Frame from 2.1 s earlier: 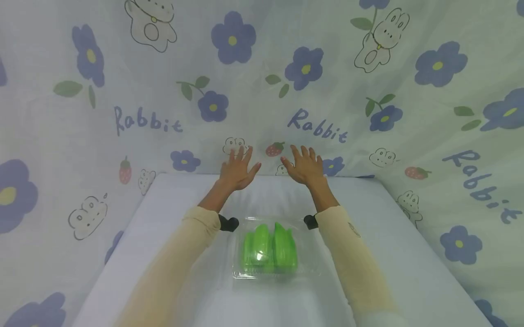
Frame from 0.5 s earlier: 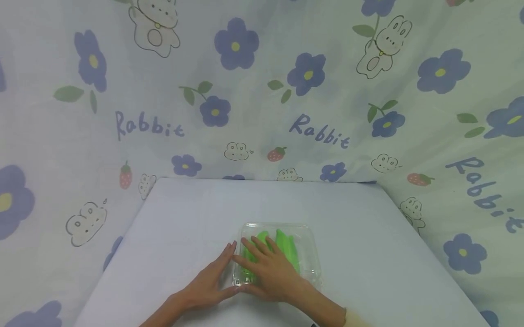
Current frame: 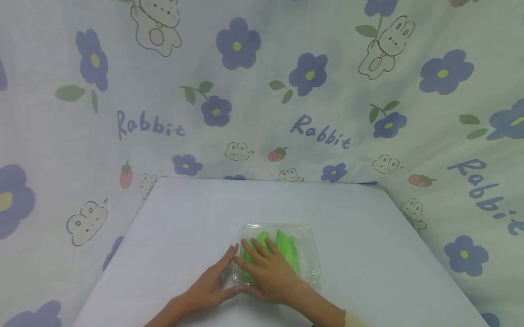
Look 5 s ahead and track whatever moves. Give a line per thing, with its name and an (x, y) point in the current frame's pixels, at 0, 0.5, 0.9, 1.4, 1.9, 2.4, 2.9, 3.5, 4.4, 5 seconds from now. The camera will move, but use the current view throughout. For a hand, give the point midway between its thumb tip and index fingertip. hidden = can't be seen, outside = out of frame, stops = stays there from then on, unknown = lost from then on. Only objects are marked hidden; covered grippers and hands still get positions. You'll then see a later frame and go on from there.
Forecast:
left hand: (234, 269) (234, 270) (234, 270) (233, 261) (305, 266) (323, 276) (321, 274) (320, 272) (319, 270) (298, 257)
right hand: (229, 277) (230, 276) (229, 277) (245, 267) (316, 270) (314, 280) (311, 279) (311, 277) stops

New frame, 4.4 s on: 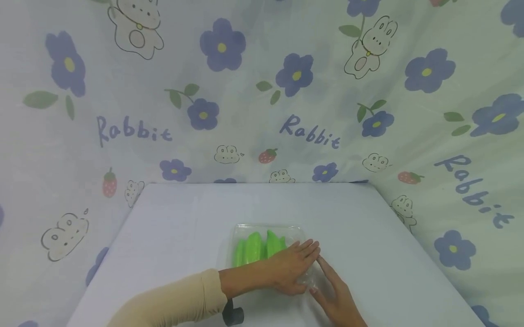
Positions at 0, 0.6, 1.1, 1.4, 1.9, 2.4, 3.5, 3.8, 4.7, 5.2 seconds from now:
clear plastic clamshell box: (269, 257) (269, 256) (269, 256) (269, 256) (269, 252) (268, 245) (262, 219) (263, 219) (261, 225) (262, 225)
left hand: (311, 272) (289, 259) (226, 256) (223, 262) (219, 258) (222, 255) (225, 235) unknown
right hand: (309, 276) (306, 278) (307, 275) (308, 274) (309, 253) (306, 224) (287, 185) (289, 191) (285, 199) (288, 185)

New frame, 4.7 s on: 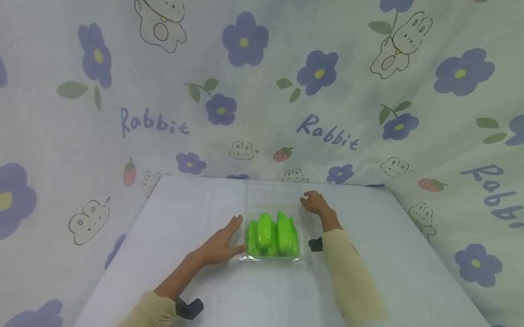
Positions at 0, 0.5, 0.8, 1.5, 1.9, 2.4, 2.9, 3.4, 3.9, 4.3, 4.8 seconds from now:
green toy gourd: (284, 233) (284, 233) (284, 233) (284, 232) (285, 230) (315, 219) (328, 232) (325, 236) stops
right hand: (300, 199) (304, 186) (291, 194) (274, 224) (276, 223) (310, 213) (324, 227) (321, 231) (324, 227) (310, 208) (260, 212)

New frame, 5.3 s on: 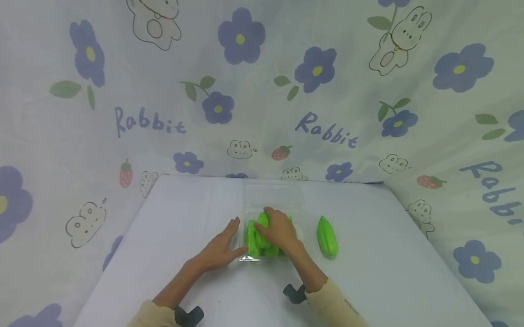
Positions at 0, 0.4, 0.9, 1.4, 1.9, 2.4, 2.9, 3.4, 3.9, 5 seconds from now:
green toy gourd: (264, 229) (276, 223) (334, 218) (355, 242) (348, 240) stops
green toy gourd: (287, 238) (287, 238) (287, 238) (287, 238) (287, 238) (287, 238) (287, 238) (287, 238) (285, 234) (356, 226)
right hand: (255, 218) (270, 211) (332, 206) (356, 232) (345, 230) (344, 230) (336, 214) (285, 223) (280, 232) (355, 221)

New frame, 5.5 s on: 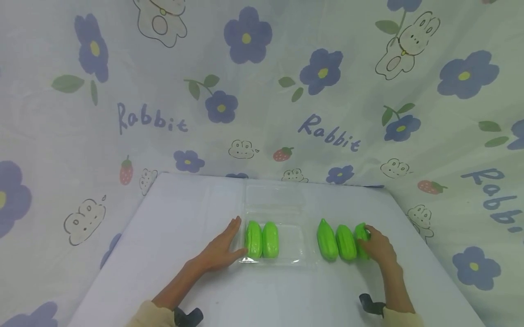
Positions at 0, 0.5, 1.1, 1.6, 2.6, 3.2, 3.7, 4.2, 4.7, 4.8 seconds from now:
green toy gourd: (270, 240) (270, 240) (270, 240) (270, 239) (311, 224) (368, 231) (378, 243) stops
right hand: (361, 236) (363, 235) (315, 219) (266, 231) (306, 217) (370, 224) (382, 239) (378, 234) (346, 216) (337, 214)

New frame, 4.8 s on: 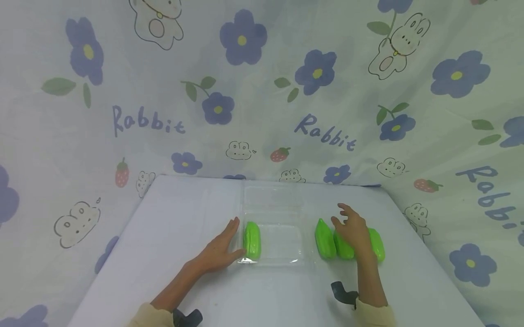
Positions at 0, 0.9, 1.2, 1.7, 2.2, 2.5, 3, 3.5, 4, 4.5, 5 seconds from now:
green toy gourd: (253, 240) (253, 240) (253, 240) (253, 240) (254, 238) (264, 233) (289, 225) (320, 223) (361, 226) (391, 234) (394, 248)
right hand: (334, 213) (267, 221) (257, 225) (247, 233) (248, 231) (258, 225) (285, 217) (318, 214) (361, 218) (393, 227) (395, 240)

